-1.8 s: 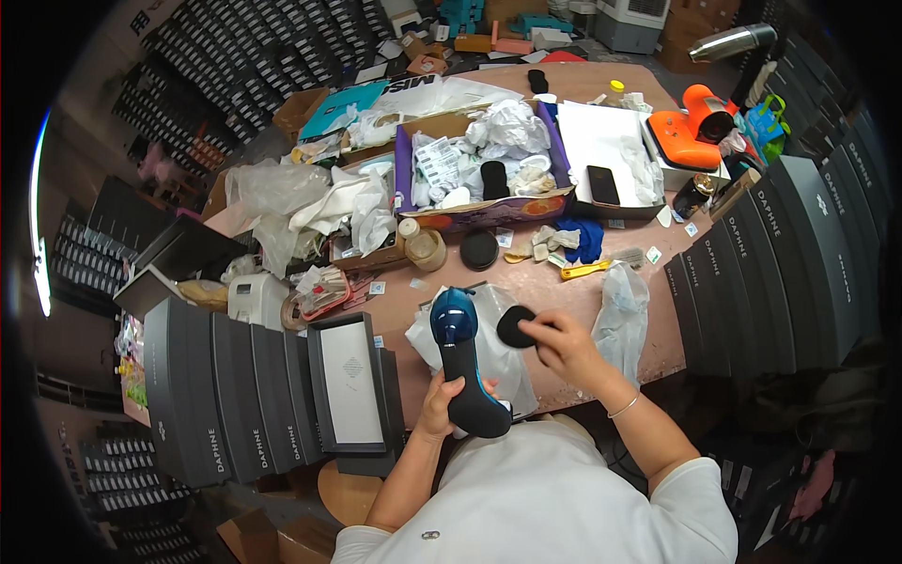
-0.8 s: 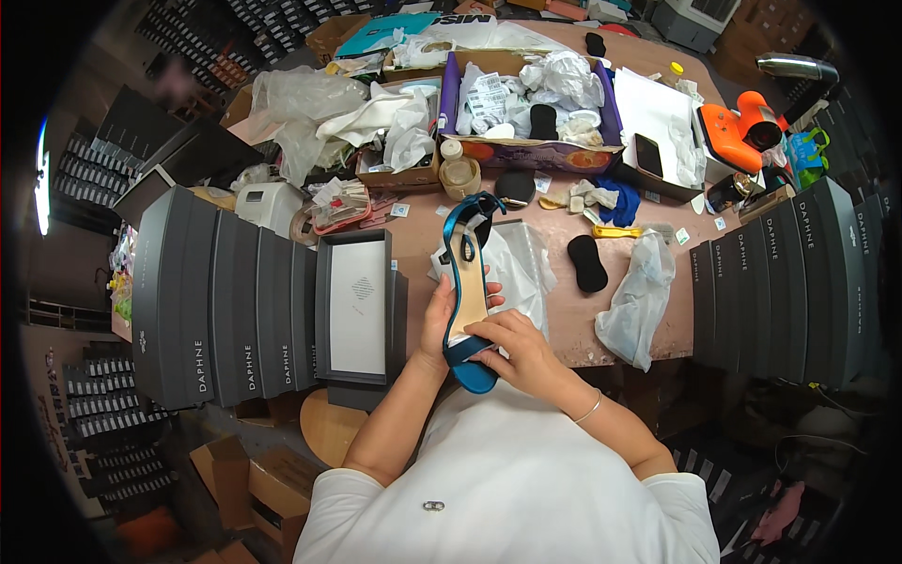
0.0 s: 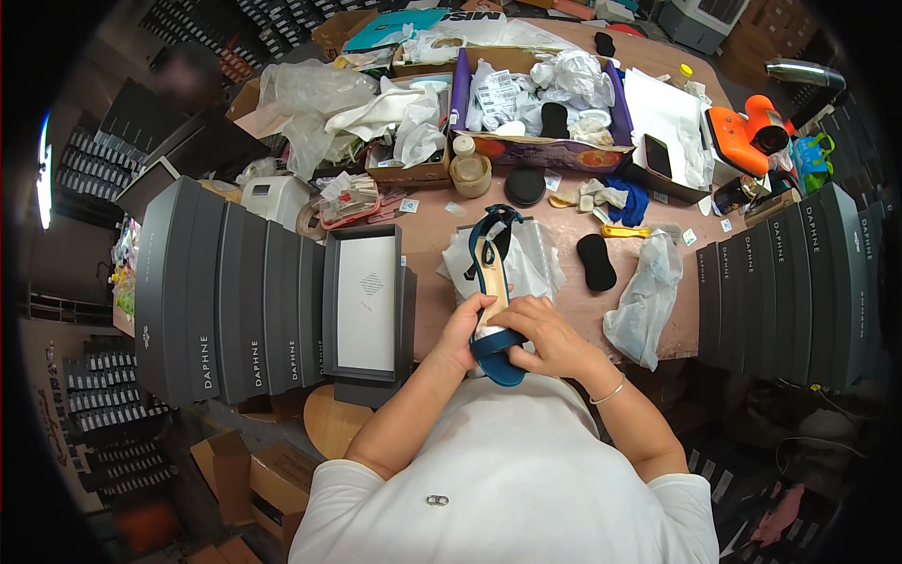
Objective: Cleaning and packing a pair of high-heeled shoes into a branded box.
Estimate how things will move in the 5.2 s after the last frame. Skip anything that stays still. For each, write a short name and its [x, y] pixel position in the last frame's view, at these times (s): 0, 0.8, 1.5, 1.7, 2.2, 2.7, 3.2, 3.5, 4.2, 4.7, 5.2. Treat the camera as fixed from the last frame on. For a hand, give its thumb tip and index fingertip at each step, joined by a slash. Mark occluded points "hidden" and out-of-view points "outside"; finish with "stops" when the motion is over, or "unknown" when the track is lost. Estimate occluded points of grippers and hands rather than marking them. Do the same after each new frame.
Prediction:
teal high-heeled sandal: [493, 296] [539, 275] [566, 259] [571, 258] [566, 261] stops
left hand: [491, 296]/[513, 287] [519, 287]/[514, 261] [529, 335]/[516, 334] [521, 339]/[515, 339] [517, 343]/[520, 322] [521, 338]/[529, 329] [524, 334]/[530, 332] [522, 336]/[531, 332] [518, 337]/[518, 329] [518, 336]/[518, 331] [490, 362]/[486, 359]
right hand: [512, 356]/[496, 329] [542, 322]/[544, 310] [544, 315]/[561, 300] [546, 310]/[564, 296] [552, 308]/[560, 299] [550, 311]/[560, 298] [544, 308]/[558, 295] [546, 308]/[561, 295] [538, 310]/[561, 294] [537, 312]/[560, 295] [547, 306]/[559, 295]

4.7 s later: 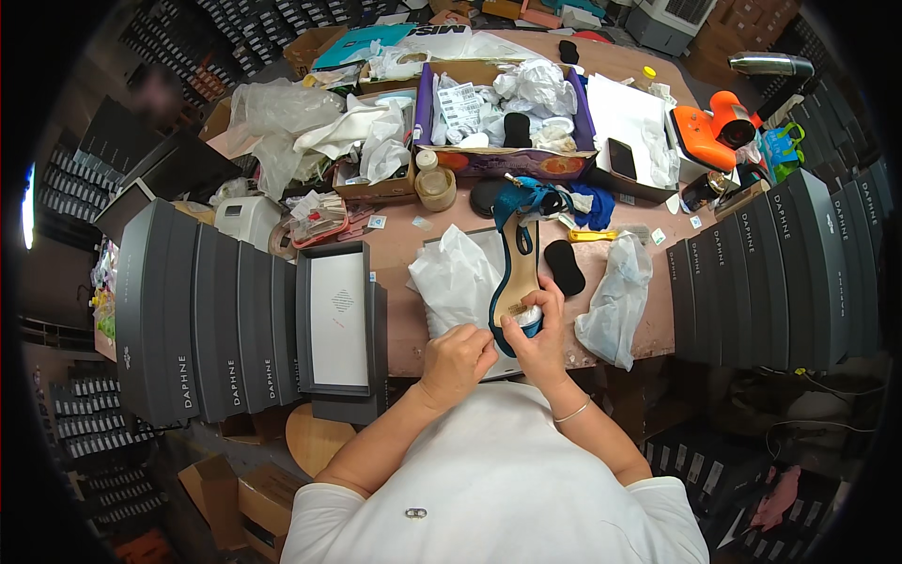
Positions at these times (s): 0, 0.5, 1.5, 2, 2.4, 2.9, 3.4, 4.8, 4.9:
teal high-heeled sandal: [520, 265] [527, 264] [448, 421] [458, 412] [479, 382] [452, 373] [448, 371] [448, 364] [455, 360]
small beige square cleaning pad: [579, 200] [579, 200] [579, 200] [579, 200] [575, 198] [584, 183] [585, 178] [585, 174] [585, 170]
left hand: [487, 345]/[487, 340] [462, 371]/[457, 369] [488, 381]/[495, 327] [468, 353]/[476, 344] [454, 299]/[468, 299] [427, 298]/[441, 286] [429, 291]/[448, 280] [418, 290]/[433, 278] [431, 289]/[445, 277]
right hand: [504, 320]/[526, 301] [514, 313]/[526, 301] [478, 402]/[467, 402] [549, 219]/[547, 210] [556, 224]/[554, 215] [591, 185]/[591, 188] [585, 176]/[585, 175] [585, 167]/[588, 179] [584, 165]/[583, 176]

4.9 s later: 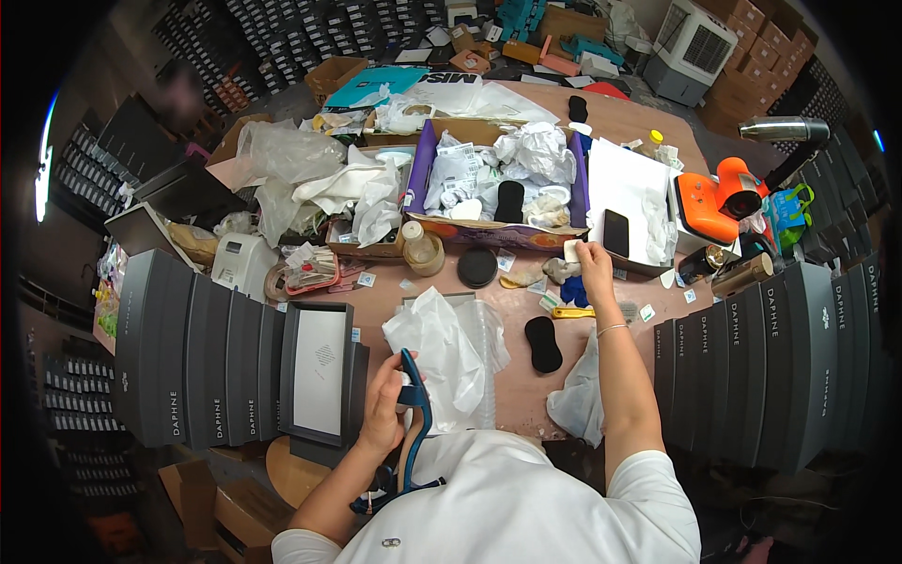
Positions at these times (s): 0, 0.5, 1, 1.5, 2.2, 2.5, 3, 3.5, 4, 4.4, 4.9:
teal high-heeled sandal: [413, 434] [466, 419] [469, 403] [437, 417] [406, 445] [411, 432] stops
small beige square cleaning pad: [572, 251] [513, 312] [521, 357] [515, 364] [411, 394] [435, 415] [425, 409] [421, 413] [416, 389] [426, 395] [431, 425]
left hand: [395, 370]/[415, 355] [487, 361]/[502, 355] [478, 344]/[492, 334] [440, 362]/[443, 331] [424, 383]/[433, 348] [417, 377]/[430, 348] [415, 378]/[429, 345] [413, 380]/[428, 347] stops
right hand: [575, 242]/[574, 252] [525, 301]/[518, 309] [516, 351]/[515, 355] [518, 355]/[520, 348] [437, 400]/[443, 394] [450, 412]/[456, 406] [440, 415]/[446, 410] [434, 415]/[446, 413] [437, 398]/[444, 394] [439, 401]/[446, 393] [440, 416]/[447, 410]

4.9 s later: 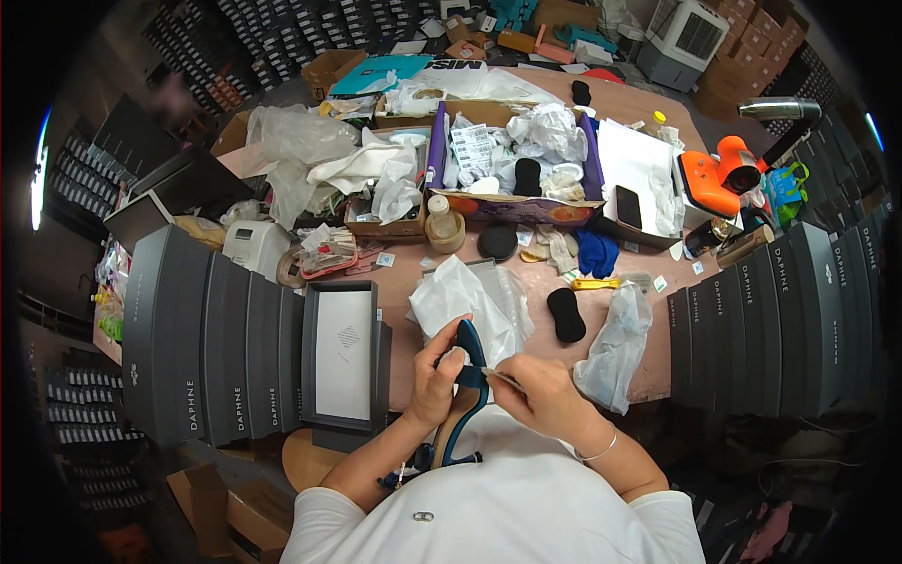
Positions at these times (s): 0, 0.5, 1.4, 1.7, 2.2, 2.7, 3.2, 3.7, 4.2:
small beige square cleaning pad: [500, 376] [519, 368] [489, 361] [519, 352] [512, 359] [518, 364] [511, 357] [558, 319] [500, 344]
left hand: [459, 351]/[467, 317] [462, 353]/[470, 317] [467, 356]/[474, 322] [462, 359]/[465, 318] [472, 374]/[457, 323] [473, 371]/[451, 323] [477, 367]/[449, 323] [463, 359]/[451, 319] [449, 355]/[450, 321]
right hand: [492, 377]/[501, 369] [500, 378]/[510, 371] [490, 371]/[497, 360] [523, 357]/[516, 341] [501, 390]/[492, 373] [502, 391]/[503, 377] [500, 385]/[505, 378] [544, 345]/[547, 341] [489, 380]/[487, 368]

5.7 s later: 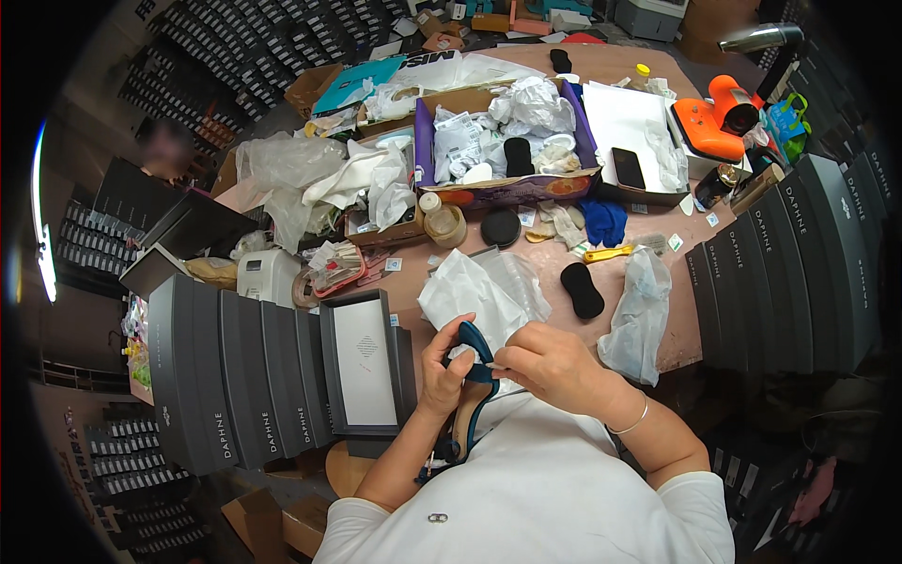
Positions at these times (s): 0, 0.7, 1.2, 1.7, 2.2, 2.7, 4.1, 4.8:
teal high-heeled sandal: [469, 400] [463, 408] [469, 393] [455, 399] [452, 397] [473, 387] [436, 386] [529, 338]
small beige square cleaning pad: [496, 367] [518, 323] [498, 363] [493, 357] [547, 318] [557, 300] stops
left hand: [469, 353]/[474, 318] [474, 354]/[478, 319] [474, 351]/[478, 318] [474, 352]/[478, 319] [446, 336]/[454, 310] [435, 349]/[456, 337] [430, 326]/[428, 303] [437, 329]/[444, 332]
right hand: [504, 371]/[509, 363] [516, 333]/[517, 322] [511, 361]/[501, 350] [505, 362]/[497, 350] [536, 323]/[537, 319] [555, 307]/[561, 290] [594, 332]/[558, 334] [602, 331]/[564, 340]

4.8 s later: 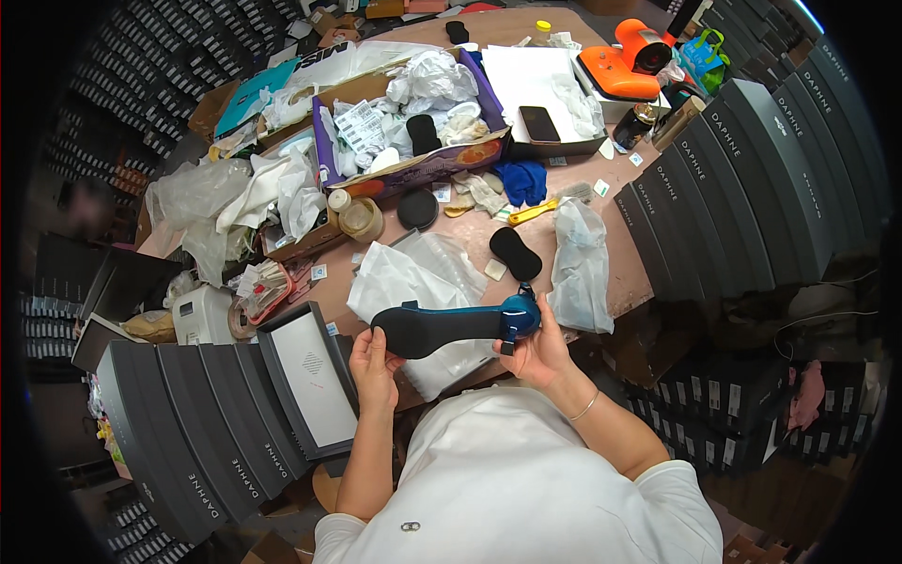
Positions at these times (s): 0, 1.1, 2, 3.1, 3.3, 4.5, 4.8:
teal high-heeled sandal: [458, 326] [463, 311] [389, 377] [389, 377] [389, 377] hidden hidden
teal high-heeled sandal: hidden hidden [403, 296] [452, 261] [419, 288] [423, 314] [466, 340]
translucent white shoe bag: [581, 268] [580, 262] [383, 359] [340, 343] [333, 361] stops
left hand: [376, 330]/[384, 331] [437, 334]/[425, 315] [342, 350]/[375, 332] [399, 351]/[370, 309] [404, 330]/[405, 296] [419, 322]/[441, 314] [417, 313]/[447, 297]
right hand: [544, 293]/[507, 311] [562, 296]/[584, 274] [438, 380]/[413, 353] [491, 290]/[458, 305] [463, 312]/[439, 324] [431, 395]/[430, 359] [499, 320]/[492, 344]

